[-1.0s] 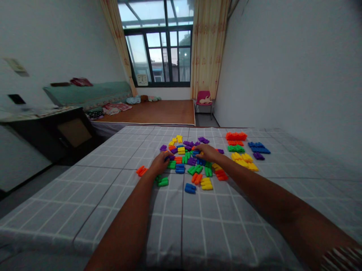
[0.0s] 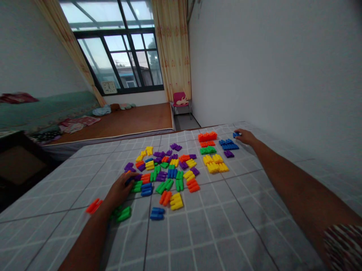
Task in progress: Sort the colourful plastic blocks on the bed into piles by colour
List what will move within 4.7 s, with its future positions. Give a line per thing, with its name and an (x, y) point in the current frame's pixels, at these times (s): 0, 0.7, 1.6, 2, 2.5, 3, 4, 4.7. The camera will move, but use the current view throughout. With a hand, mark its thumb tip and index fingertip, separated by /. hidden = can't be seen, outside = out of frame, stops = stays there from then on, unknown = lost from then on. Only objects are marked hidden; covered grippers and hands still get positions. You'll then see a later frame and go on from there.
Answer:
blue plastic block: (236, 135) (228, 137) (222, 142) stops
blue plastic block: (147, 190) (147, 190) (147, 190) (147, 190) (146, 192) (181, 166) (184, 166) (231, 139)
left hand: (135, 181)/(138, 175) (135, 181)/(139, 175) (134, 183)/(136, 167) (132, 184)/(137, 171) (127, 186)/(133, 174) (131, 183)/(137, 176) stops
right hand: (235, 138)/(234, 133) (228, 140)/(225, 136) (222, 145)/(218, 142) (196, 147)/(193, 145) (149, 198)/(142, 190) (182, 162)/(177, 162) (185, 168)/(182, 164) (231, 135)/(231, 137)

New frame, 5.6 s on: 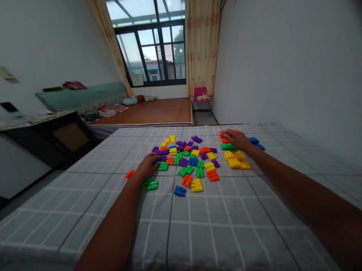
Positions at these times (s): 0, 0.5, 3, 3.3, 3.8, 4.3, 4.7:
blue plastic block: hidden hidden (168, 157) (171, 157) (171, 154) (171, 151) (171, 148)
left hand: (160, 162)/(162, 158) (152, 160)/(158, 156) (172, 157)/(171, 153) (173, 159)/(173, 154) (173, 160)/(173, 156) (174, 160)/(174, 156) (172, 151)/(171, 147)
right hand: (225, 136)/(223, 136) (194, 165)/(191, 159) (240, 146)/(238, 142) (241, 139)/(243, 138) (241, 145)/(244, 144) (244, 144)/(244, 147) (215, 145)/(211, 144)

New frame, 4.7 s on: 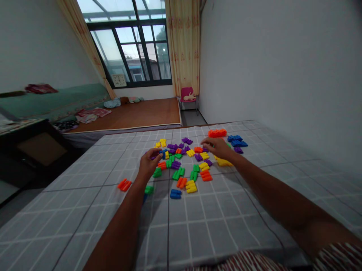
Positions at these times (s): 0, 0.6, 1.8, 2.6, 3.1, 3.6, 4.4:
blue plastic block: (163, 154) (217, 135) (238, 140) hidden hidden hidden hidden
yellow plastic block: (204, 156) (204, 156) (204, 156) (204, 156) (204, 156) (202, 155) (184, 166)
yellow plastic block: (204, 166) (204, 166) (204, 166) (204, 166) (204, 166) (204, 166) (190, 172)
orange plastic block: (206, 175) (206, 175) (206, 175) (206, 175) (206, 175) (206, 175) (186, 178)
left hand: (165, 156)/(163, 152) (180, 159)/(179, 157) (148, 153)/(147, 150) (170, 171)/(170, 164) (167, 171)/(171, 164) (168, 170)/(171, 165) (165, 164)/(166, 161)
right hand: (204, 147)/(200, 145) (217, 140)/(215, 132) (247, 143)/(246, 134) (200, 175)/(194, 172) (197, 168)/(195, 168) (200, 160)/(196, 151) (194, 178)/(186, 168)

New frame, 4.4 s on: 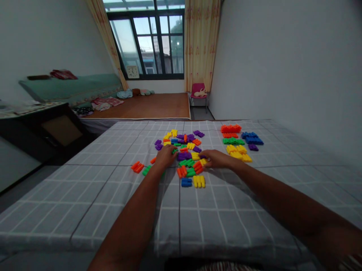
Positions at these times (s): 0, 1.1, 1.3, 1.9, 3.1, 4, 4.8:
orange plastic block: hidden (202, 148) (201, 148) (228, 131) (227, 130) hidden hidden
purple plastic block: hidden (179, 156) (179, 156) (178, 155) (185, 147) (189, 150) (263, 141)
yellow plastic block: (195, 156) (186, 155) (186, 155) (186, 155) hidden hidden hidden
yellow plastic block: (203, 162) (187, 163) (187, 163) (187, 163) hidden hidden hidden
orange plastic block: (198, 167) (182, 171) (182, 171) (182, 171) hidden hidden hidden
left hand: (177, 152)/(178, 149) (174, 151)/(177, 151) (174, 151)/(177, 151) (174, 151)/(176, 151) (185, 149)/(184, 147) (188, 150)/(187, 148) (191, 152)/(190, 152)
right hand: (205, 169)/(198, 158) (204, 151)/(200, 143) (203, 153)/(200, 149) (230, 135)/(228, 130) (192, 150)/(185, 145) (188, 157)/(186, 145) (259, 143)/(258, 140)

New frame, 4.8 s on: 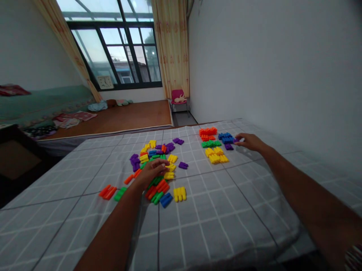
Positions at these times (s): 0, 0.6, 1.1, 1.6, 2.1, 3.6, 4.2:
purple plastic block: (236, 141) (228, 147) (233, 148) (238, 149) stops
purple plastic block: (183, 166) (183, 166) (183, 166) hidden hidden (188, 172) (187, 170)
blue plastic block: (166, 199) (166, 199) (166, 199) (165, 179) (169, 181) stops
left hand: (167, 165)/(168, 164) (166, 165)/(167, 164) (112, 155)/(110, 154) (138, 167)/(142, 163) stops
right hand: (233, 143)/(232, 140) (231, 151)/(226, 148) (217, 151)/(211, 149) (164, 184)/(159, 184) (149, 178)/(149, 168) (191, 178)/(185, 168) (189, 177)/(184, 169)

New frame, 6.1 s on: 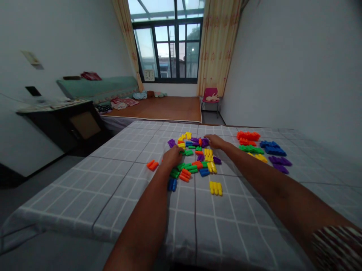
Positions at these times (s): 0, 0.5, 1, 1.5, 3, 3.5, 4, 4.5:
purple plastic block: (213, 138) (213, 138) (212, 138) (214, 148) stops
blue plastic block: (189, 143) (189, 143) (189, 143) (189, 143) hidden (274, 147) stops
left hand: (181, 154)/(184, 152) (181, 154)/(184, 152) (181, 154)/(184, 152) (180, 152)/(183, 150) (172, 149)/(175, 145) (173, 150)/(175, 149) (174, 151)/(176, 150) (176, 150)/(178, 148)
right hand: (211, 144)/(203, 139) (215, 148)/(213, 147) (210, 141)/(209, 136) (208, 145)/(206, 142) (185, 150)/(184, 144) (275, 146)/(278, 147) (273, 152)/(278, 153) (274, 143)/(274, 141)

